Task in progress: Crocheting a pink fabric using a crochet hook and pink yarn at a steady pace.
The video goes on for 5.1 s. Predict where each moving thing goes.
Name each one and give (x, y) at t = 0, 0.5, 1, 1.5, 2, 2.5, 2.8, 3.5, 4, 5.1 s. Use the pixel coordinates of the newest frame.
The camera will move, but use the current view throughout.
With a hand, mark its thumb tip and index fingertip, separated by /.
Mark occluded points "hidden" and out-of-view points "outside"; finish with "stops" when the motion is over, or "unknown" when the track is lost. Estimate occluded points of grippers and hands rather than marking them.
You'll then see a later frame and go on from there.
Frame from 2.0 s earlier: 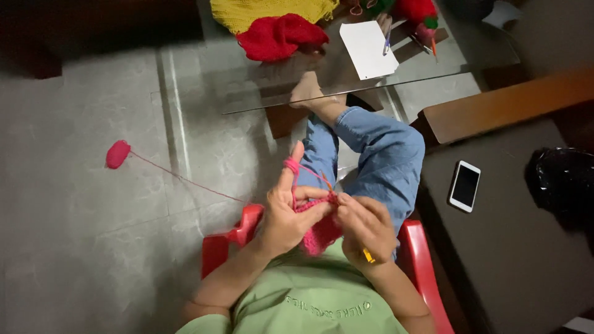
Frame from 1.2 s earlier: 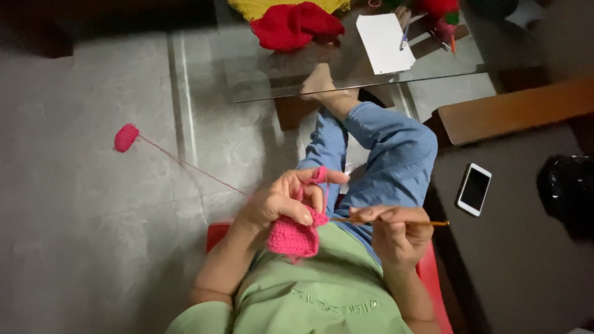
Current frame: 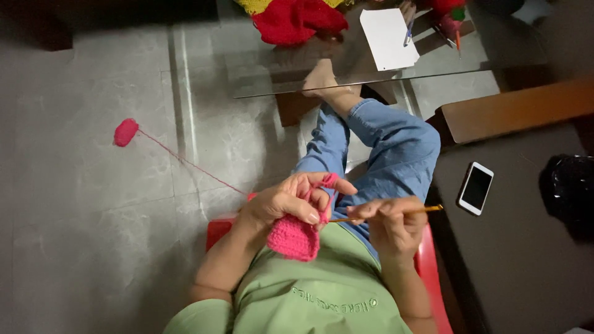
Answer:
pink crocheted fabric: (294, 238) (328, 212) (273, 176) (279, 176) (276, 172) (274, 168) (271, 167) (275, 171) (277, 171) (310, 174)
gold crochet hook: (384, 214) (375, 182) (276, 116) (283, 122) (285, 121) (285, 116) (281, 115) (286, 118) (287, 118) (341, 132)
left hand: (318, 223)/(349, 188) (341, 180)/(346, 177) (264, 133)/(268, 138) (270, 138)/(272, 142) (274, 134)/(274, 141) (273, 130)/(272, 139) (271, 129)/(269, 140) (273, 131)/(273, 142) (277, 131)/(276, 142) (306, 149)/(302, 156)
right hand: (397, 214)/(388, 210) (364, 179)/(363, 177) (321, 109)/(321, 101) (304, 100)/(306, 106) (309, 102)/(312, 106) (305, 110)/(312, 108) (293, 99)/(303, 107) (303, 102)/(309, 104) (322, 98)/(323, 99) (317, 143)/(310, 137)

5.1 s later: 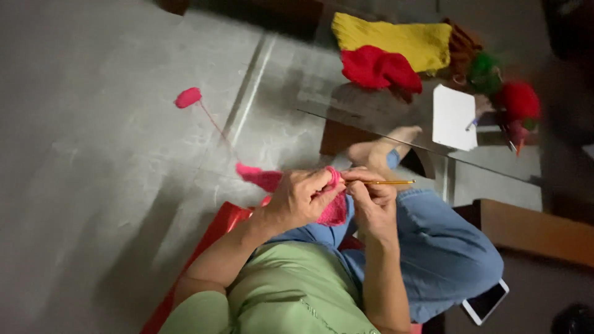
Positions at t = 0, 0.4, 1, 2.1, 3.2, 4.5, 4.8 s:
pink crocheted fabric: (333, 206) (348, 213) (373, 225) (363, 234) (359, 236) (356, 235) (363, 241)
gold crochet hook: (376, 183) (396, 199) (422, 219) (424, 223) (420, 224) (394, 245) (397, 218)
left hand: (340, 182)/(333, 187) (356, 204)/(345, 147) (380, 213)/(383, 191) (373, 216)/(376, 203) (374, 214)/(373, 205) (377, 226)/(376, 190) (375, 224)/(379, 201)
right hand: (350, 183)/(346, 175) (378, 189)/(369, 187) (413, 212)/(399, 209) (414, 215)/(404, 214) (407, 216)/(399, 217) (383, 217)/(381, 214) (401, 217)/(391, 214)

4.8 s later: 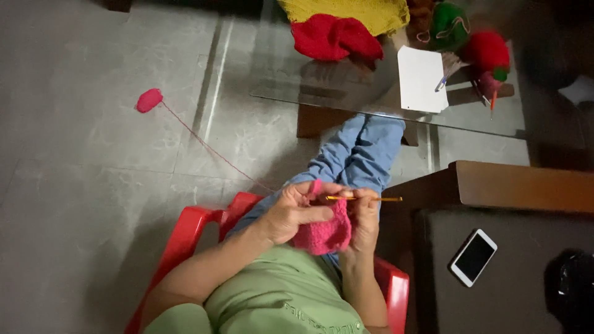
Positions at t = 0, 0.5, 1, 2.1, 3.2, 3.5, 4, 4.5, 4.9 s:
pink crocheted fabric: (324, 231) (328, 229) (333, 235) (308, 223) (304, 228) (303, 226) (333, 226) (315, 234) (312, 230)
gold crochet hook: (364, 199) (370, 201) (378, 209) (379, 203) (375, 243) (381, 220) (373, 206) (354, 221) (382, 214)
left hand: (334, 211)/(337, 186) (312, 183)/(310, 184) (351, 226)/(326, 149) (321, 214)/(331, 153) (327, 217)/(328, 158) (327, 213)/(335, 168) (331, 221)/(317, 144) (338, 217)/(322, 152) (330, 222)/(327, 149)
right hand: (367, 197)/(358, 195) (373, 201)/(363, 199) (371, 204)/(365, 202) (360, 199)/(354, 199) (355, 232)/(347, 220) (370, 219)/(359, 216) (366, 204)/(360, 203) (345, 221)/(343, 216) (375, 212)/(364, 210)

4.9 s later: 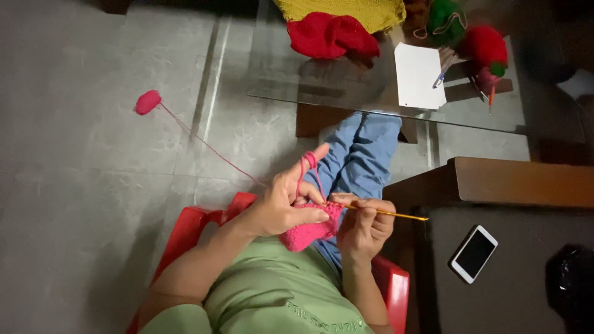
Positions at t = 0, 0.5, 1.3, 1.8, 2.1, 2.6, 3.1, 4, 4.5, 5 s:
pink crocheted fabric: (309, 229) (307, 234) (314, 227) (306, 230) (301, 231) (312, 238) (330, 223) (315, 219) (313, 211) (306, 213)
gold crochet hook: (379, 212) (375, 204) (353, 221) (363, 226) (379, 233) (380, 220) (371, 202) (379, 205) (383, 217) (377, 217)
left hand: (326, 220)/(322, 148) (324, 220)/(336, 163) (329, 205)/(318, 152) (326, 219)/(327, 161) (321, 216)/(331, 165) (331, 224)/(345, 180) (331, 233)/(330, 175) (330, 213)/(341, 183) (320, 208)/(341, 188) (315, 210)/(337, 183)
right hand: (372, 210)/(361, 208) (372, 205)/(363, 204) (331, 204)/(330, 199) (360, 228)/(351, 216) (378, 237)/(368, 227) (377, 220)/(367, 217) (375, 199)/(366, 200) (383, 206)/(373, 203) (383, 215)/(373, 214) (373, 215)/(363, 215)

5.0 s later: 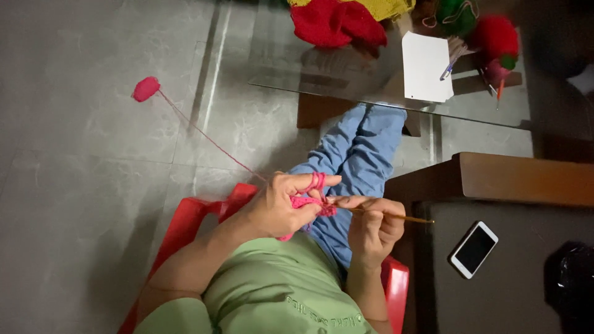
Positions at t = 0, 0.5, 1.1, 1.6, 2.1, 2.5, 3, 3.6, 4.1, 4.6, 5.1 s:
pink crocheted fabric: (308, 208) (306, 199) (307, 219) (314, 222) (358, 235) (346, 233) (330, 229) (311, 230) (324, 231) (310, 230) (302, 226)
gold crochet hook: (381, 213) (356, 225) (373, 237) (370, 213) (391, 219) (376, 215) (372, 233) (393, 228) (376, 217) (349, 220) (383, 225)
left hand: (317, 205)/(341, 178) (317, 193)/(336, 174) (325, 204)/(331, 163) (331, 208)/(341, 189) (329, 204)/(317, 203) (330, 252)/(340, 142) (344, 208)/(330, 138) (335, 218)/(338, 150) (342, 216)/(347, 155) (336, 210)/(335, 155) (326, 214)/(340, 165)
right hand: (377, 211)/(366, 210) (344, 221)/(340, 218) (360, 237)/(350, 222) (367, 213)/(358, 210) (404, 219)/(391, 217) (384, 215)/(374, 214) (358, 220)/(357, 208) (396, 236)/(385, 225) (380, 222)/(370, 212) (335, 219)/(338, 214) (383, 229)/(373, 218)

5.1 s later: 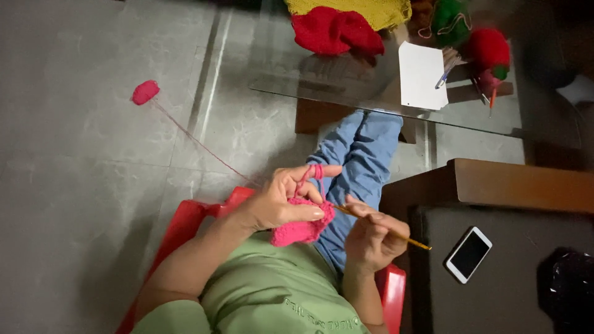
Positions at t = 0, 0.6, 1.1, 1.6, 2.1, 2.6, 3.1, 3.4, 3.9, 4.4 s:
pink crocheted fabric: (302, 227) (306, 224) (293, 231) (323, 230) (311, 230) (284, 237) (310, 226) (314, 218) (311, 226) (299, 234)
gold crochet hook: (381, 227) (380, 233) (387, 238) (367, 208) (376, 205) (375, 230) (367, 205) (363, 200) (372, 200) (375, 220)
left hand: (325, 216)/(339, 168) (325, 212)/(341, 174) (319, 217)/(345, 189) (341, 214)/(350, 173) (331, 206)/(342, 176) (313, 216)/(342, 194) (331, 217)/(341, 190) (333, 210)/(339, 182) (328, 207)/(332, 208) (328, 211)/(313, 222)
right hand: (380, 231)/(370, 221) (380, 232)/(371, 224) (388, 238)/(382, 231) (373, 211)/(364, 206) (388, 206)/(376, 201) (380, 237)/(371, 229) (373, 204)/(366, 201) (373, 199)/(364, 196) (382, 200)/(374, 197) (378, 220)/(374, 221)

